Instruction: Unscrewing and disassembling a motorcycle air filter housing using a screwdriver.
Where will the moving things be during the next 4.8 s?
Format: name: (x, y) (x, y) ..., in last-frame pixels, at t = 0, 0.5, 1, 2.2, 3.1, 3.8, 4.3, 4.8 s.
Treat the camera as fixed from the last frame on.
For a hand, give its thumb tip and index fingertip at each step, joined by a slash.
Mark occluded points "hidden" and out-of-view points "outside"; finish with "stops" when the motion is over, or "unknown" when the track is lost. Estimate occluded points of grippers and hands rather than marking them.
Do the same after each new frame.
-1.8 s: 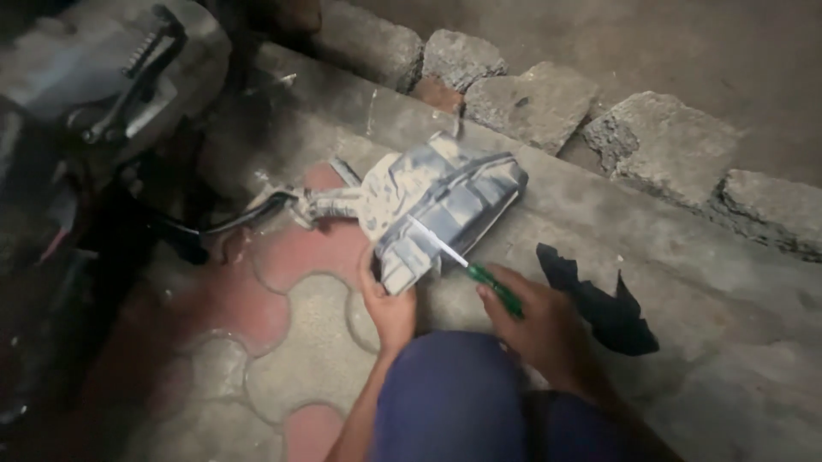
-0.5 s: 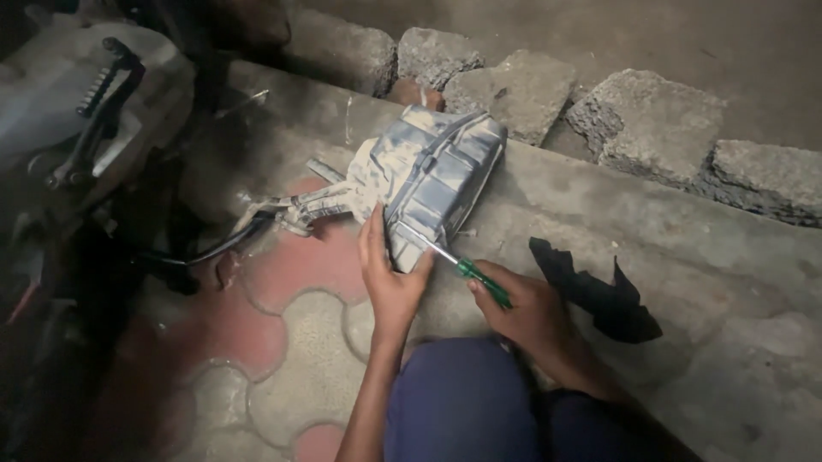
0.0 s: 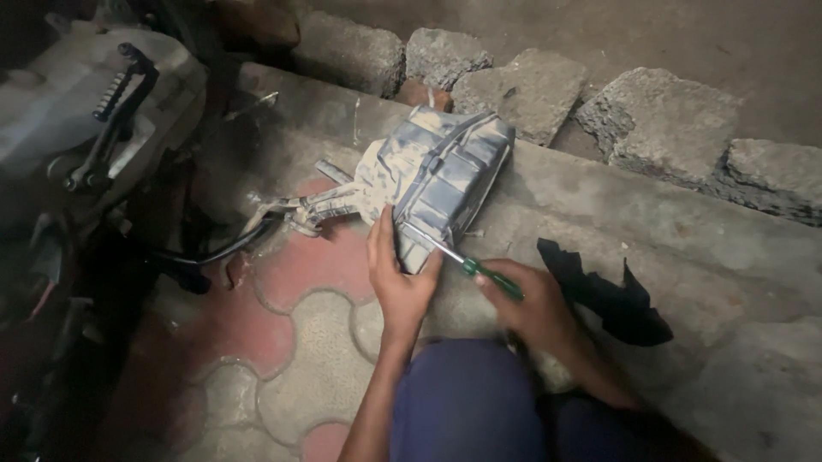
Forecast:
green-handled screwdriver: (466, 263) (465, 257) (466, 260) (487, 256) (482, 263) (471, 260) stops
left hand: (437, 250)/(385, 203) (437, 247)/(381, 203) (439, 249)/(386, 205) (479, 241)/(483, 239) (478, 255)/(471, 238) (481, 263)/(473, 239) (481, 258)/(475, 236) (486, 262)/(477, 237)
right hand: (484, 281)/(484, 260) (472, 285)/(472, 267) (469, 261)/(445, 265) (528, 246)/(518, 278) (514, 276)/(501, 263) (504, 281)/(505, 287) (508, 298)/(512, 263) (501, 294)/(511, 256)

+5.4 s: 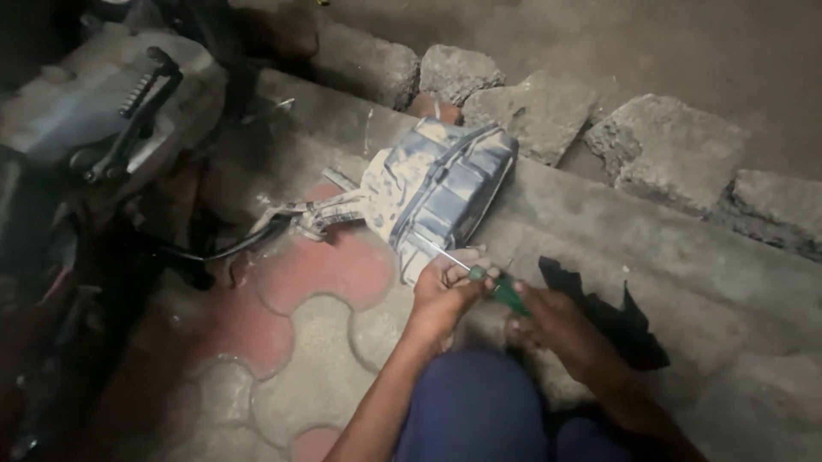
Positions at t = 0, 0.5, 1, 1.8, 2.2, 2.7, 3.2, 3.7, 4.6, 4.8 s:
green-handled screwdriver: (475, 272) (481, 273) (477, 264) (477, 270) (480, 278) (477, 274) (481, 275) (567, 299) (608, 318) (596, 317)
left hand: (483, 282)/(477, 251) (481, 275)/(477, 250) (482, 271)/(476, 250) (473, 280)/(473, 252) (475, 281)/(469, 245) (466, 279)/(466, 255) (399, 257)/(413, 224) (466, 264)/(490, 240) (447, 312)/(422, 293) (454, 295)/(380, 240)
right hand: (530, 284)/(519, 306) (513, 297)/(502, 302) (513, 293)/(507, 287) (520, 288)/(501, 303) (510, 288)/(507, 295) (503, 292)/(509, 280) (499, 296)/(493, 291) (600, 322)/(594, 309) (636, 345)/(637, 332) (621, 342)/(619, 330)

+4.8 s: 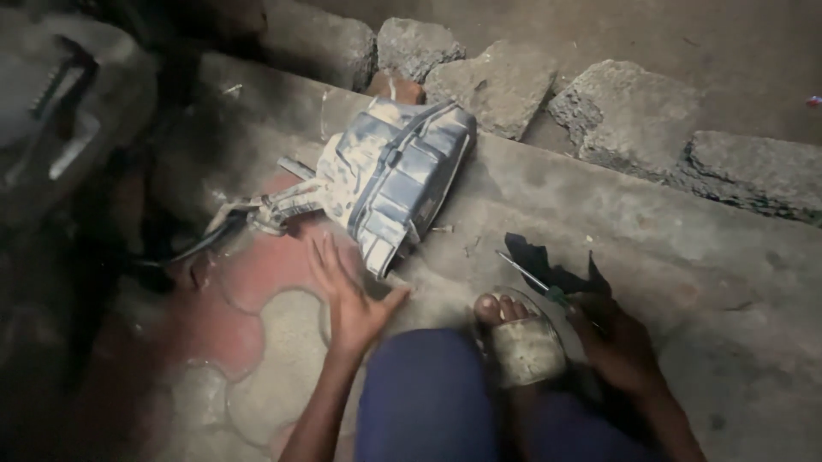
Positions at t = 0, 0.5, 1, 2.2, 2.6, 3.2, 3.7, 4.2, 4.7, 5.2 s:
dusty black air filter housing: (397, 175) (390, 169) (420, 157) (452, 160) stops
green-handled screwdriver: (551, 291) (549, 280) (569, 222) (474, 253) (478, 249) (473, 246) (472, 246) (466, 250) stops
left hand: (407, 284)/(324, 235) (350, 247)/(315, 207) (319, 158)/(335, 173) (411, 113)/(401, 110) (412, 114)/(406, 113) (398, 126)/(407, 106) (379, 119)/(398, 107) (378, 124)/(397, 108) stops
right hand: (575, 313)/(575, 301) (575, 312)/(579, 296) (580, 260)/(592, 244) (493, 274)/(502, 256) (490, 268)/(502, 256) (494, 256)/(502, 252) (490, 260)/(500, 251) (484, 269)/(495, 257) (485, 270)/(494, 264) (490, 268)/(502, 261)

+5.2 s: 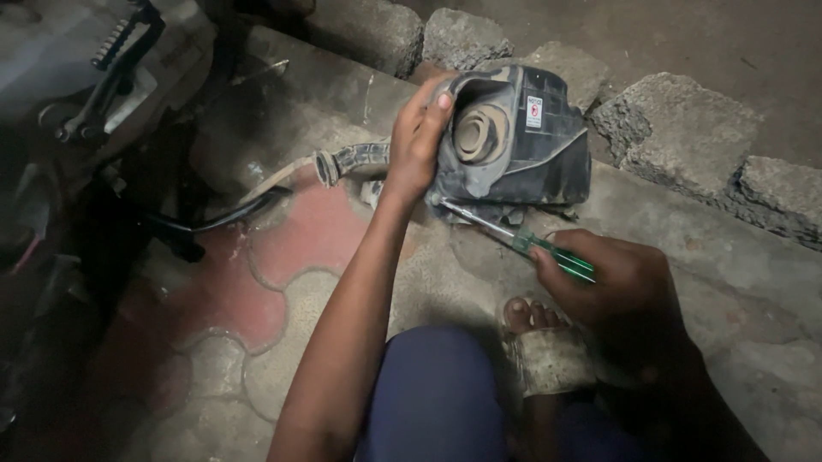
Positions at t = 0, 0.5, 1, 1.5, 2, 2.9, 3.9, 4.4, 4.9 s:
green-handled screwdriver: (519, 240) (514, 210) (511, 215) (498, 208) (508, 199) (512, 205) (520, 215) (509, 202) (524, 207)
left hand: (444, 96)/(462, 81) (446, 103)/(461, 80) (454, 102)/(459, 81) (448, 103)/(452, 85) (453, 104)/(456, 84) (459, 109)/(466, 84) (448, 106)/(461, 83) (451, 103)/(462, 81) (442, 97)/(456, 79)
right hand: (539, 260)/(551, 254) (535, 211)/(554, 235) (512, 217)/(493, 203) (549, 213)/(483, 186) (530, 216)/(536, 217) (540, 202)/(498, 170) (537, 246)/(532, 237) (519, 234)/(522, 231) (523, 215)/(506, 201)

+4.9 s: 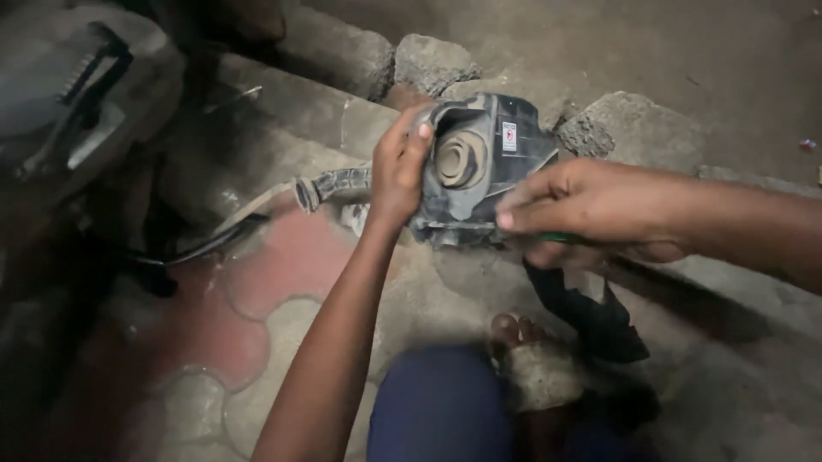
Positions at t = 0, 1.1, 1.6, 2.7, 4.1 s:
green-handled screwdriver: (503, 227) (487, 221) (504, 237) (488, 231) (478, 227)
right hand: (504, 235)/(486, 222) (566, 248)/(515, 198) (537, 228)/(543, 261) (514, 263)/(491, 234) (492, 222)/(497, 204)

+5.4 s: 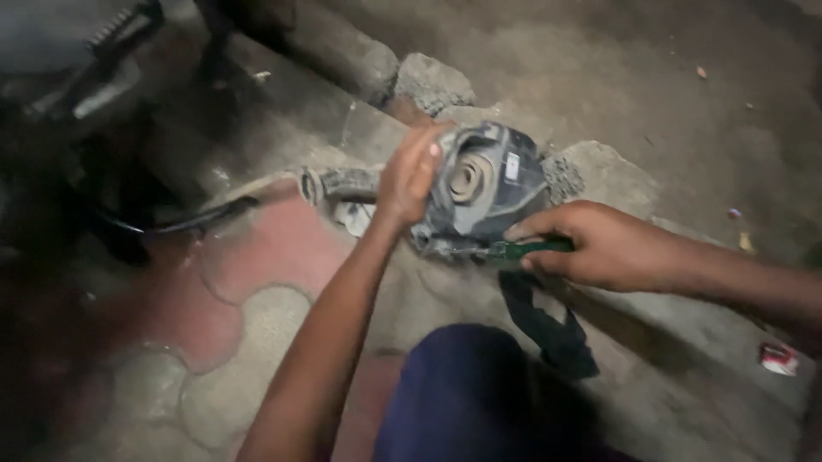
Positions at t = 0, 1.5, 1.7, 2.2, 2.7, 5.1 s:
green-handled screwdriver: (501, 250) (536, 258) (536, 258) (532, 258) (534, 257) (513, 277)
right hand: (532, 279)/(512, 258) (563, 284)/(561, 258) (566, 284)/(563, 259) (563, 287)/(559, 265) (560, 287)/(556, 262) (536, 296)/(547, 307)

